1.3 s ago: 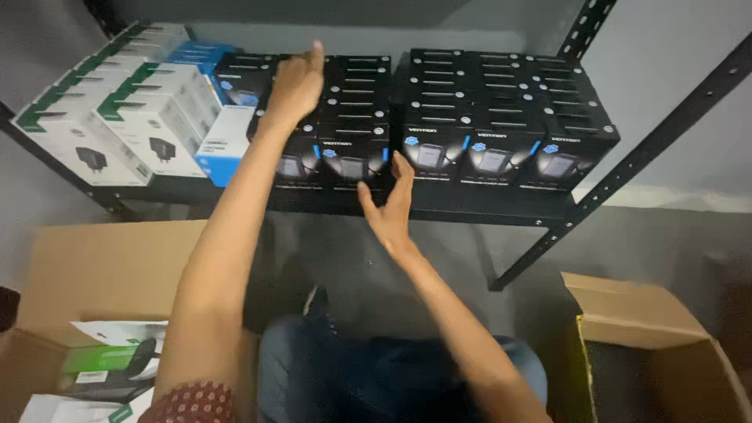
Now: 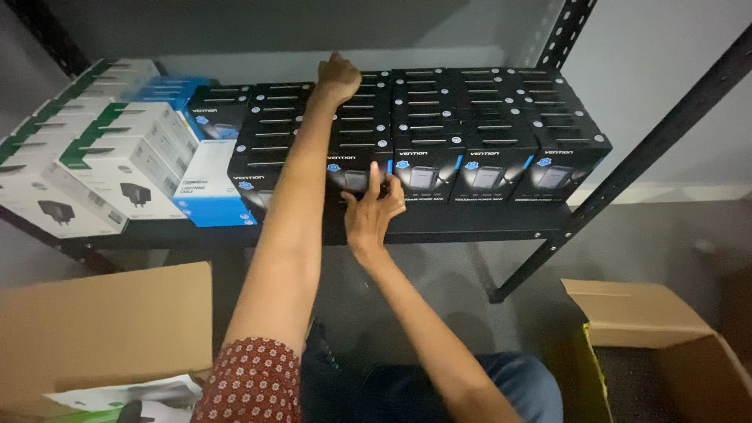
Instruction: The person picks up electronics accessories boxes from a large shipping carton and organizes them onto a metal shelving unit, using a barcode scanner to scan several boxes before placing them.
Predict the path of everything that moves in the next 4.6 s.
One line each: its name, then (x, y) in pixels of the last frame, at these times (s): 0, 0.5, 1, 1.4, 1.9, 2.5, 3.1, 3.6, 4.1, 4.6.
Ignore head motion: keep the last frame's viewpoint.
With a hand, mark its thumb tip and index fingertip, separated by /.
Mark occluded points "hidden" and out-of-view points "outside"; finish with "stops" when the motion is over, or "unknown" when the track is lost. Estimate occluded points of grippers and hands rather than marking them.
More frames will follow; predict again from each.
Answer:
row of black Vention power bank boxes: (270, 148) (270, 148) (270, 148) (270, 148) (270, 148) (270, 148) (281, 143) (288, 139) (301, 132) (295, 131)
left hand: (352, 68)/(348, 76) (353, 50)/(349, 66) (334, 52)/(320, 72) (324, 58)/(310, 79) (346, 59)/(332, 72) (342, 55)/(329, 64) (270, 85)/(281, 86) (298, 61)/(286, 96) (305, 71)/(315, 54) (299, 69)/(285, 64)
right hand: (347, 194)/(376, 168) (352, 188)/(365, 159) (353, 191)/(363, 158) (353, 191)/(361, 161) (353, 188)/(358, 161) (350, 186)/(357, 160) (286, 211)/(320, 174) (307, 199)/(320, 185) (323, 196)/(316, 186) (300, 192)/(333, 158)

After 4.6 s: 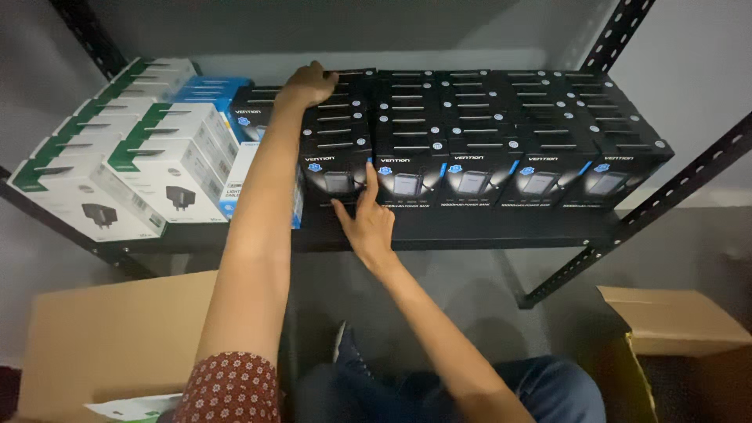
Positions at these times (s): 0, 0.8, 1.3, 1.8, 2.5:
left hand: (336, 73)/(319, 68) (354, 78)/(353, 69) (329, 81)/(326, 86) (336, 57)/(324, 69) (352, 77)/(350, 78)

